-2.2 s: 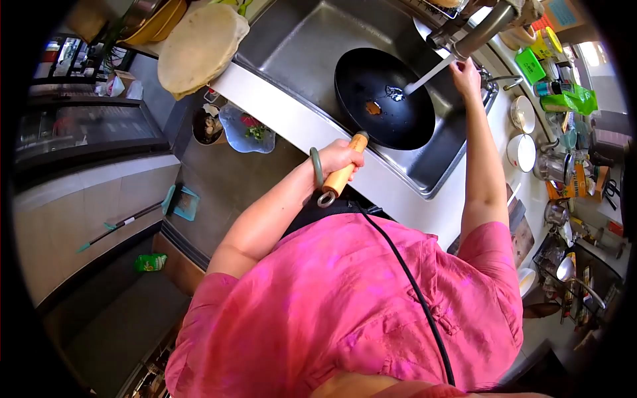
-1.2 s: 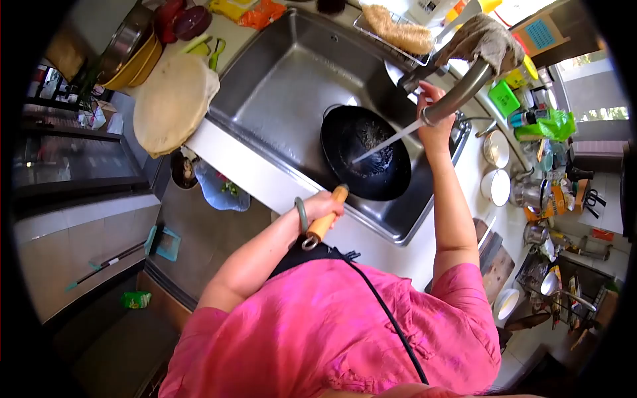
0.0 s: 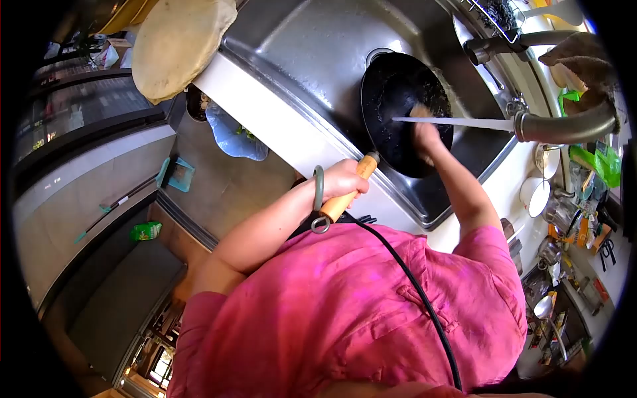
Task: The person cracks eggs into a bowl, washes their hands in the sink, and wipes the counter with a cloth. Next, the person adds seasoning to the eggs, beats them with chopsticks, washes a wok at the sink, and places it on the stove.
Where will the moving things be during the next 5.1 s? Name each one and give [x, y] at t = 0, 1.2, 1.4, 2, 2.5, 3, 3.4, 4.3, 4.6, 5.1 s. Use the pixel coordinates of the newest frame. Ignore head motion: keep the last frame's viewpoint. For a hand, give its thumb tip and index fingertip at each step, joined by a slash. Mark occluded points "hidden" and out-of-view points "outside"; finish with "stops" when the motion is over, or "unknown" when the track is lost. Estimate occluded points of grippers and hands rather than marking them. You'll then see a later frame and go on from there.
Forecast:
black wok with wooden handle: [406, 114] [404, 123] [401, 123] [404, 125] [409, 127] [406, 128] [410, 136] [324, 108] [315, 97] [322, 105]
tan loofah scrubber: [422, 124] [402, 143] [378, 108] [431, 133] outside outside stops
left hand: [365, 190]/[363, 184] [363, 196]/[363, 189] [361, 197]/[360, 190] [362, 195]/[361, 187] [365, 196]/[362, 192] [364, 193]/[360, 190] [374, 197]/[371, 194] [302, 195]/[298, 206] [291, 202]/[286, 211] [289, 201]/[281, 210]
right hand: [414, 125]/[410, 117] [397, 143]/[395, 138] [377, 119]/[374, 110] [437, 130]/[432, 122] outside [500, 70]/[500, 68] [491, 130]/[492, 130] [312, 161]/[311, 176] [303, 171]/[306, 184] [305, 171]/[305, 182]

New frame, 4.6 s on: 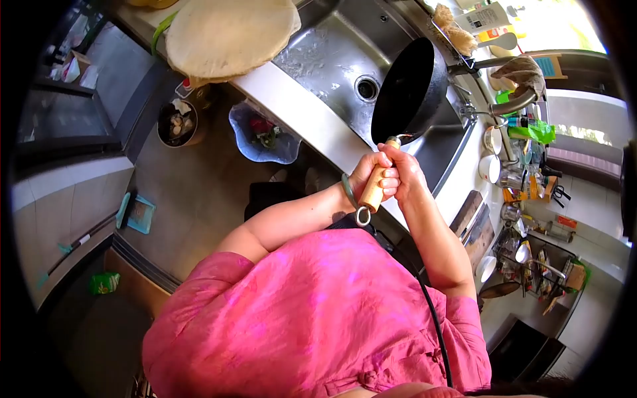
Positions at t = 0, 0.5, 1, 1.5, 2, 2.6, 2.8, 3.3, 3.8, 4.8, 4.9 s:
black wok with wooden handle: [409, 93] [417, 102] [420, 121] [459, 176] [484, 294] [479, 326] [479, 325] [474, 324] stops
left hand: [390, 163]/[387, 170] [391, 161]/[385, 168] [412, 170]/[413, 175] [442, 277]/[442, 274] [449, 357]/[450, 352] [473, 347]/[471, 345] [477, 340]/[475, 339] [475, 336]/[473, 335] stops
right hand: [384, 145]/[383, 156] [387, 145]/[383, 154] [406, 152]/[399, 158] [452, 252]/[438, 247] [455, 343]/[454, 337] [478, 341]/[477, 338] [481, 335]/[479, 331] [480, 334]/[478, 328] [476, 333]/[475, 329] [444, 334]/[444, 336] [443, 334]/[445, 334]

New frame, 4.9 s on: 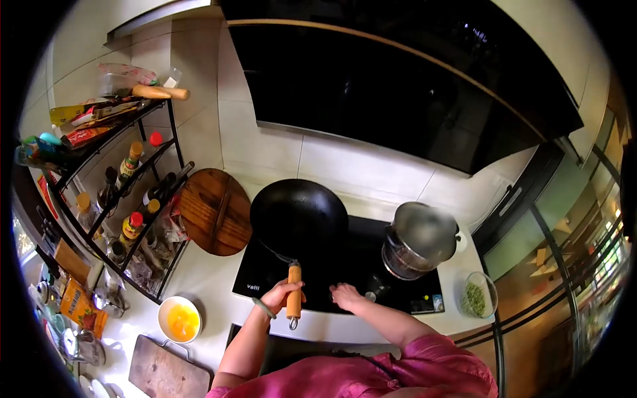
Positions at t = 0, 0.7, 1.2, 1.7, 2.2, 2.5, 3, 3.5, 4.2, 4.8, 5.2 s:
white bowl of eggs: [180, 319] [180, 319] [180, 319] [180, 319] [180, 319] [180, 319] [180, 318] [173, 331] hidden hidden hidden
left hand: [301, 283]/[303, 285] [261, 321]/[268, 316] [239, 340]/[248, 336] [237, 343]/[245, 340] [229, 353]/[235, 346] [206, 358]/[206, 352] [188, 335]/[180, 331] [185, 353]/[170, 339] unknown
right hand: [333, 300]/[334, 290] [409, 179]/[419, 155] [465, 73]/[479, 65] [457, 74]/[468, 70] [386, 130]/[394, 109] [305, 315]/[284, 297] [237, 370]/[226, 354] [243, 377]/[232, 366] outside unknown

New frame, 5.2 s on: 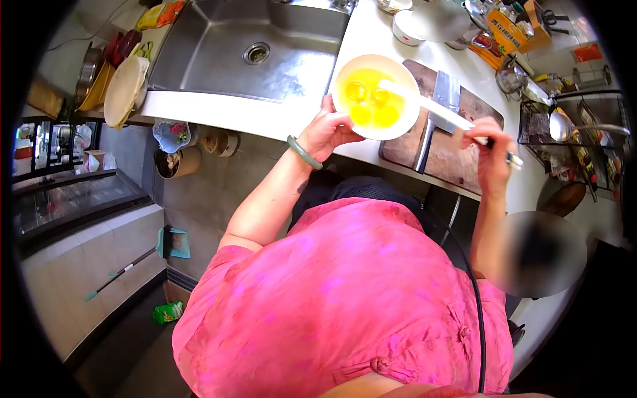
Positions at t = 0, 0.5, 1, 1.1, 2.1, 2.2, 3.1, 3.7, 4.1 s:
white bowl of eggs: [376, 98] [435, 132] [445, 136] stops
pair of white chopsticks with dark ends: [450, 117] [473, 163] [485, 151] [484, 157] [486, 151] [478, 158] [485, 150] stops
left hand: [354, 121]/[347, 95] [406, 149]/[406, 122] [416, 150]/[410, 122] [416, 150]/[410, 121] [420, 145]/[410, 117] [422, 143]/[412, 115] [421, 149]/[410, 122] stops
right hand: [508, 135]/[472, 135] [506, 167]/[488, 164] [519, 158]/[506, 156] [513, 160]/[500, 161] [514, 153]/[502, 155] [506, 158]/[493, 160] [509, 157]/[497, 159] stops

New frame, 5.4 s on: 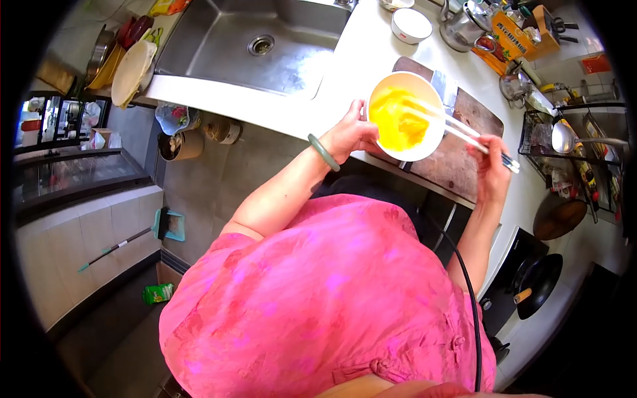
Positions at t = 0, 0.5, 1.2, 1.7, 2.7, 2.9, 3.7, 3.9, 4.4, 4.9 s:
white bowl of eggs: [405, 116] [371, 109] [279, 144] [241, 210] [226, 210] [224, 208] [213, 218] [214, 206] [230, 181] [244, 166]
pair of white chopsticks with dark ends: [459, 130] [434, 120] [342, 118] [268, 152] [266, 158] [260, 157] [247, 140] [240, 151] [283, 157] [296, 157]
left hand: [378, 132]/[375, 105] [344, 130]/[340, 101] [273, 175]/[258, 150] [252, 241]/[232, 220] [236, 239]/[218, 217] [233, 236]/[217, 216] [225, 241]/[210, 222] [221, 236]/[205, 217] [226, 213]/[216, 189] [234, 197]/[228, 168]
right hand: [495, 140]/[482, 139] [465, 114]/[453, 118] [352, 93]/[351, 101] [260, 127]/[270, 138] [253, 131]/[264, 140] [250, 131]/[260, 138] [249, 115]/[255, 123] [245, 120]/[247, 133] [280, 138]/[282, 150] [308, 134]/[303, 148]

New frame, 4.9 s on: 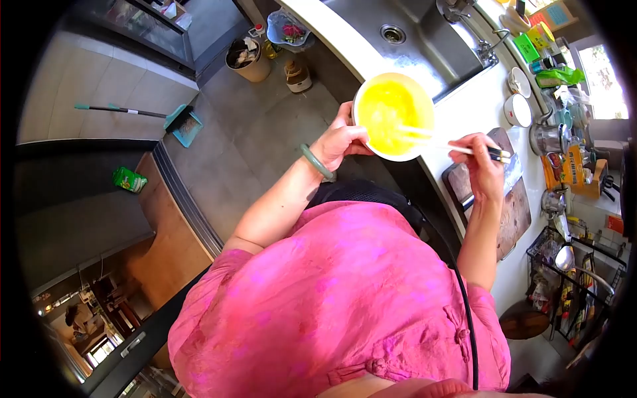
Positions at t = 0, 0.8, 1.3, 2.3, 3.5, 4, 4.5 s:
white bowl of eggs: [394, 116] [397, 114] [401, 118] [418, 129] [419, 133] stops
pair of white chopsticks with dark ends: [454, 144] [449, 140] [462, 145] [474, 160] [475, 167] [489, 169] [475, 167]
left hand: [368, 133]/[368, 106] [371, 129]/[370, 102] [376, 130]/[375, 104] [391, 143]/[391, 114] [394, 143]/[393, 116] [394, 145]/[393, 118] [398, 146]/[398, 120]
right hand: [478, 137]/[464, 142] [479, 131]/[464, 135] [487, 141]/[474, 144] [495, 155]/[483, 154] [492, 162]/[479, 165] [511, 173]/[498, 173] [496, 167]/[484, 168]

